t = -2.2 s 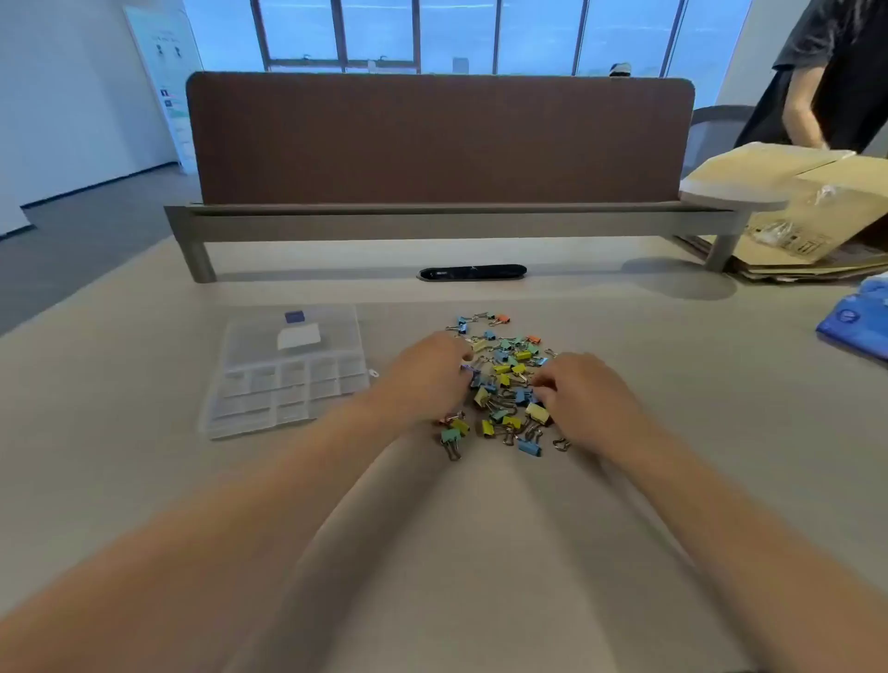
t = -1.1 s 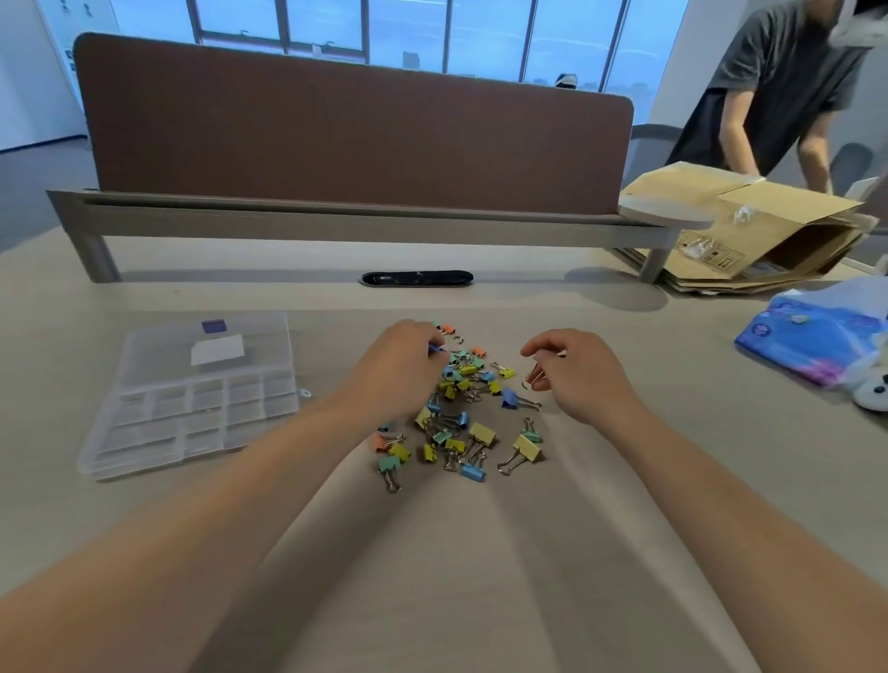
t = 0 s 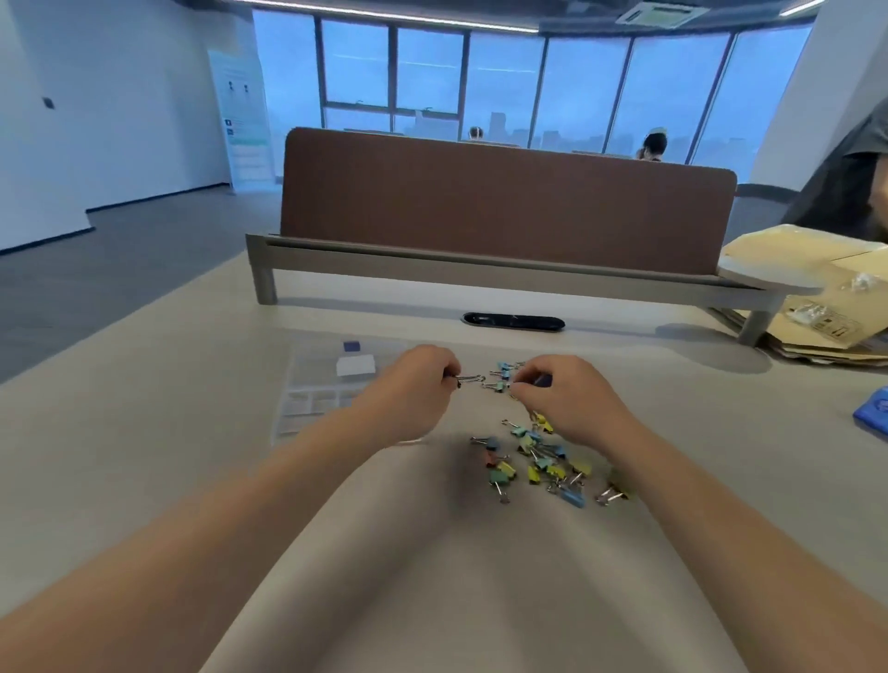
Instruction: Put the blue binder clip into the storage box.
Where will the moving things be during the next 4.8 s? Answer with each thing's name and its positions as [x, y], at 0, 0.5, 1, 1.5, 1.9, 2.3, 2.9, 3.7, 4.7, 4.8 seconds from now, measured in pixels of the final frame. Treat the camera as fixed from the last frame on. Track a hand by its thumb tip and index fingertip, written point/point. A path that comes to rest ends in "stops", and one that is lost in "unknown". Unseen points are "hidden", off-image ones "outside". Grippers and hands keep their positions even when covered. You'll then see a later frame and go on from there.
blue binder clip: [459, 380] [297, 402] [288, 427] [286, 432] [281, 434] [279, 440] [278, 438] [276, 436] [286, 438] [288, 437]
blue binder clip: [536, 380] [338, 390] [308, 405] [300, 416] [301, 424] [310, 437] [318, 435] stops
blue binder clip: [544, 379] [454, 382] [366, 385] [345, 398] [343, 398] [340, 398] [337, 398] [290, 422] hidden hidden
left hand: [449, 368]/[459, 371] [289, 389]/[297, 390] [282, 414]/[291, 414] [283, 423]/[290, 425] [280, 417]/[288, 421] [280, 414]/[289, 419] [279, 421]/[302, 428] [265, 392]/[287, 396] [272, 409]/[297, 419] [274, 411]/[299, 418]
right hand: [512, 382]/[509, 385] [361, 380]/[361, 389] [327, 399]/[334, 399] [312, 415]/[318, 412] [305, 420]/[308, 420] [324, 415]/[314, 423] [335, 402]/[318, 386] [294, 409]/[289, 410] [338, 407]/[318, 421] [342, 409]/[321, 423]

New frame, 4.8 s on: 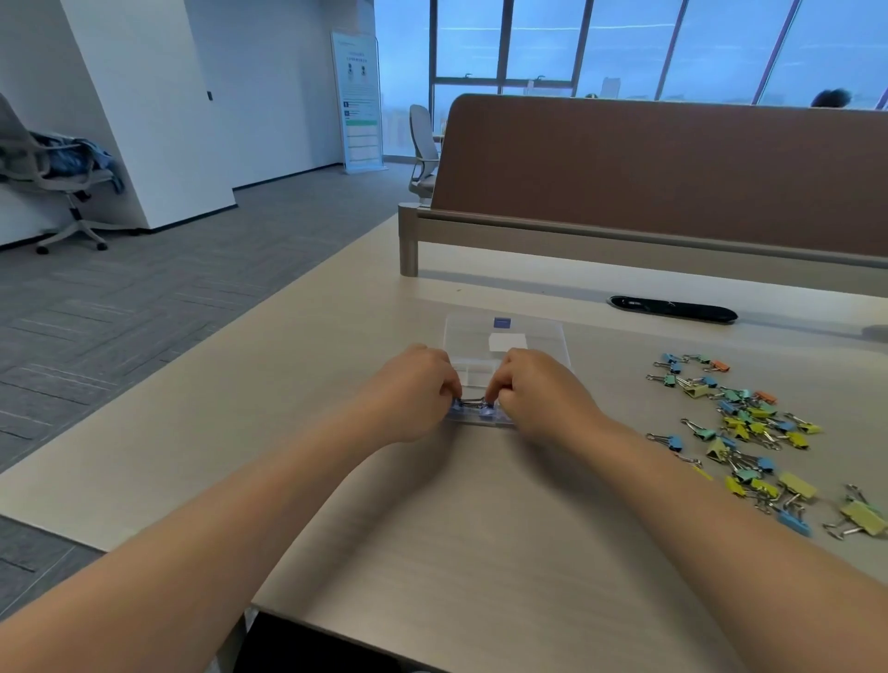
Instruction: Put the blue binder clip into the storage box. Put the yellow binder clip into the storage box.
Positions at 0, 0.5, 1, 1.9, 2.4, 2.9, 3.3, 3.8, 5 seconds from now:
yellow binder clip: hidden hidden hidden [722, 450] [724, 419] [696, 388] [675, 373] [666, 375] [814, 463]
yellow binder clip: [798, 486] [798, 486] [798, 486] [798, 486] [806, 482] [810, 406] [724, 390] [705, 387] hidden
left hand: [445, 381]/[464, 390] [581, 382]/[594, 392] [701, 419]/[713, 422] [725, 452]/[726, 435] [743, 411]/[747, 410] [709, 381]/[711, 376] [688, 364]/[688, 363] [683, 376]/[678, 369] [832, 474]/[836, 451]
right hand: [510, 387]/[486, 398] [637, 400]/[610, 401] [780, 446]/[764, 444] [814, 445]/[793, 444] [792, 471]/[792, 481] [809, 401]/[786, 394] [711, 384]/[711, 376] [693, 385]/[708, 383] [878, 524]/[847, 488]

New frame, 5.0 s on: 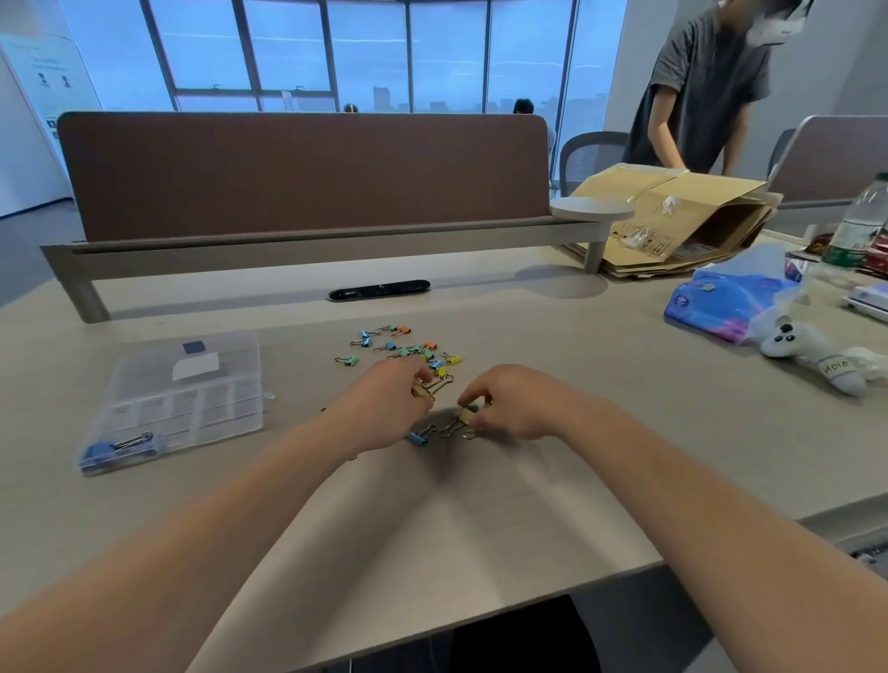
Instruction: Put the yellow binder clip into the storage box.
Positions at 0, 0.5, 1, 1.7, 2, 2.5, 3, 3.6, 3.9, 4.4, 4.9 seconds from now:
yellow binder clip: [420, 389] [415, 394] [409, 394] [403, 397] [409, 398] [424, 407] [346, 369] [109, 380] [84, 403] [80, 419] [77, 424]
yellow binder clip: hidden hidden hidden hidden hidden hidden hidden [226, 351] [195, 361] [181, 369] [179, 365]
yellow binder clip: [468, 413] [459, 419] [452, 422] [438, 419] [431, 418] [457, 417] [414, 359] [215, 370] [182, 380] [169, 383] [166, 376]
yellow binder clip: hidden hidden hidden hidden hidden hidden hidden [104, 371] [80, 393] [89, 410] [82, 409]
left hand: [428, 392]/[435, 374] [422, 395]/[429, 379] [413, 398]/[423, 384] [408, 400]/[417, 384] [402, 404]/[420, 392] [430, 416]/[442, 403] [370, 379]/[369, 363] [124, 378]/[123, 368] [108, 401]/[108, 391] [103, 421]/[106, 411] [97, 416]/[110, 405]
right hand: [463, 416]/[456, 398] [461, 411]/[467, 409] [459, 404]/[449, 409] [428, 416]/[463, 411] [433, 419]/[444, 420] [459, 409]/[465, 415] [402, 349]/[409, 366] [213, 360]/[197, 360] [183, 376]/[171, 376] [163, 383]/[156, 381] [160, 380]/[150, 364]

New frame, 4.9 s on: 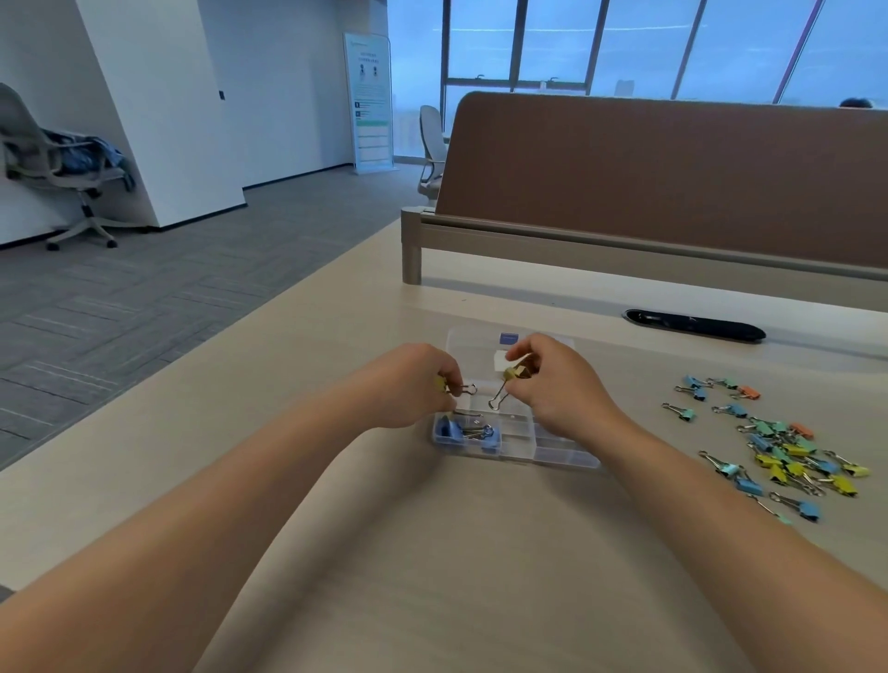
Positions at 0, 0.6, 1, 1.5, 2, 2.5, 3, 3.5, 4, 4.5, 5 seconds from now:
yellow binder clip: [527, 366] hidden hidden hidden hidden hidden hidden hidden [527, 379] [518, 383] [516, 381]
yellow binder clip: [513, 373] [482, 393] [472, 402] [464, 406] [459, 411] [452, 408] [455, 412] [455, 412] hidden hidden hidden
yellow binder clip: [444, 383] [439, 391] [434, 382] [431, 378] [433, 381] [433, 384] [450, 374] [467, 387] [466, 401] [479, 411] [475, 415]
left hand: [457, 396]/[462, 386] [440, 396]/[452, 396] [438, 382]/[445, 384] [440, 378]/[445, 382] [441, 380]/[444, 386] [441, 383]/[444, 393] [471, 384]/[466, 364] [480, 386]/[484, 375] [469, 395]/[477, 390] [471, 395]/[478, 395] [462, 389]/[489, 401]
right hand: [509, 376]/[503, 356] [496, 391]/[474, 384] [483, 399]/[463, 391] [471, 396]/[453, 393] [489, 399]/[464, 404] [481, 409]/[454, 416] [511, 376]/[487, 375] [499, 391]/[495, 396] [533, 382]/[504, 373] [525, 385]/[500, 358] [527, 378]/[507, 387]

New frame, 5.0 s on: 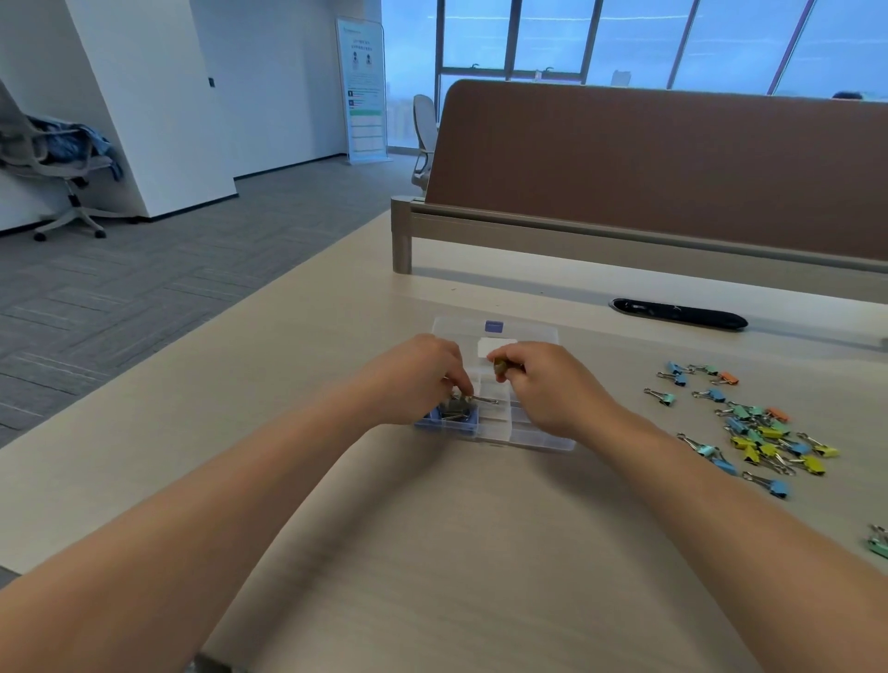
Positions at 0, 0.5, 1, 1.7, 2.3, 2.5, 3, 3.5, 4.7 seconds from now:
yellow binder clip: [501, 366] [483, 381] [474, 377] [470, 397] [470, 398] [470, 398] [471, 399] [476, 396] [481, 396]
left hand: [448, 375]/[475, 387] [445, 378]/[466, 384] [454, 382]/[464, 386] [454, 379]/[467, 385] [455, 380]/[467, 387] [456, 379]/[467, 384] [463, 379]/[466, 384] stops
right hand: [512, 364]/[492, 372] [484, 377]/[467, 374] [475, 373]/[472, 378] [482, 381]/[474, 398] [477, 389]/[473, 396] [483, 392]/[473, 398] [489, 391]/[472, 399] [491, 386]/[472, 392] [502, 385]/[478, 394]

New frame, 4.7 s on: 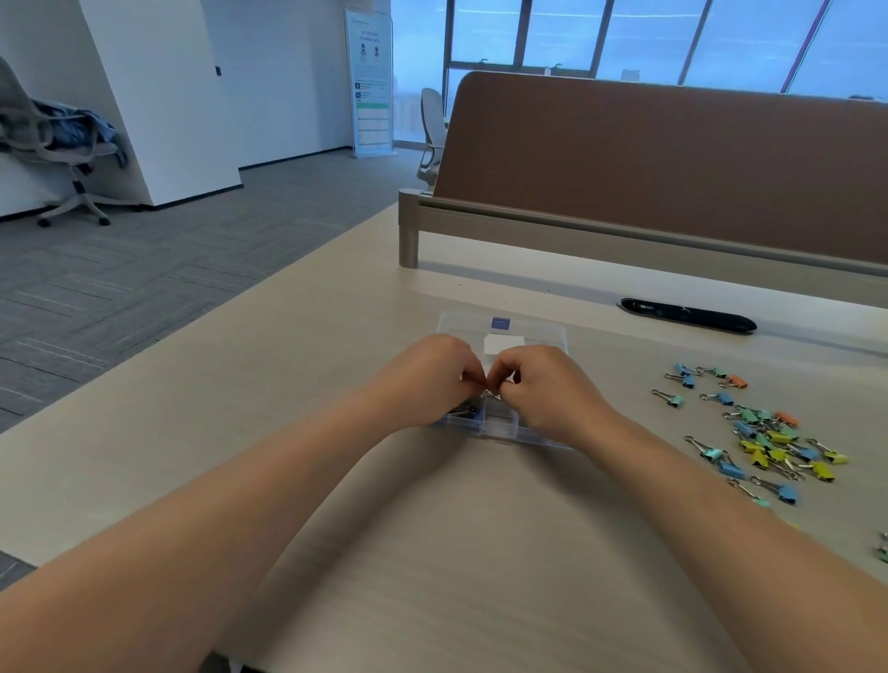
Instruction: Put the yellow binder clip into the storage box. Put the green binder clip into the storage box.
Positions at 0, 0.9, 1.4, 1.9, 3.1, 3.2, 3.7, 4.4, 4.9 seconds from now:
green binder clip: hidden hidden [713, 520] [715, 519] [660, 428] [657, 426] [604, 406] [596, 411] [534, 382]
green binder clip: hidden hidden hidden hidden [700, 446] [699, 442] [662, 428] [648, 433] [563, 402]
left hand: [475, 378]/[486, 388] [522, 359]/[520, 375] [703, 440]/[696, 446] [711, 521]/[734, 505] [658, 434]/[656, 421] [654, 429]/[652, 416] [597, 409]/[600, 400] [593, 417]/[593, 407] [531, 381]/[531, 375]
right hand: [509, 382]/[485, 390] [582, 391]/[555, 396] [775, 464]/[738, 464] [780, 491]/[751, 474] [705, 444]/[692, 434] [705, 444]/[692, 429] [673, 439]/[666, 439] [653, 422]/[623, 393] [568, 383]/[570, 388]

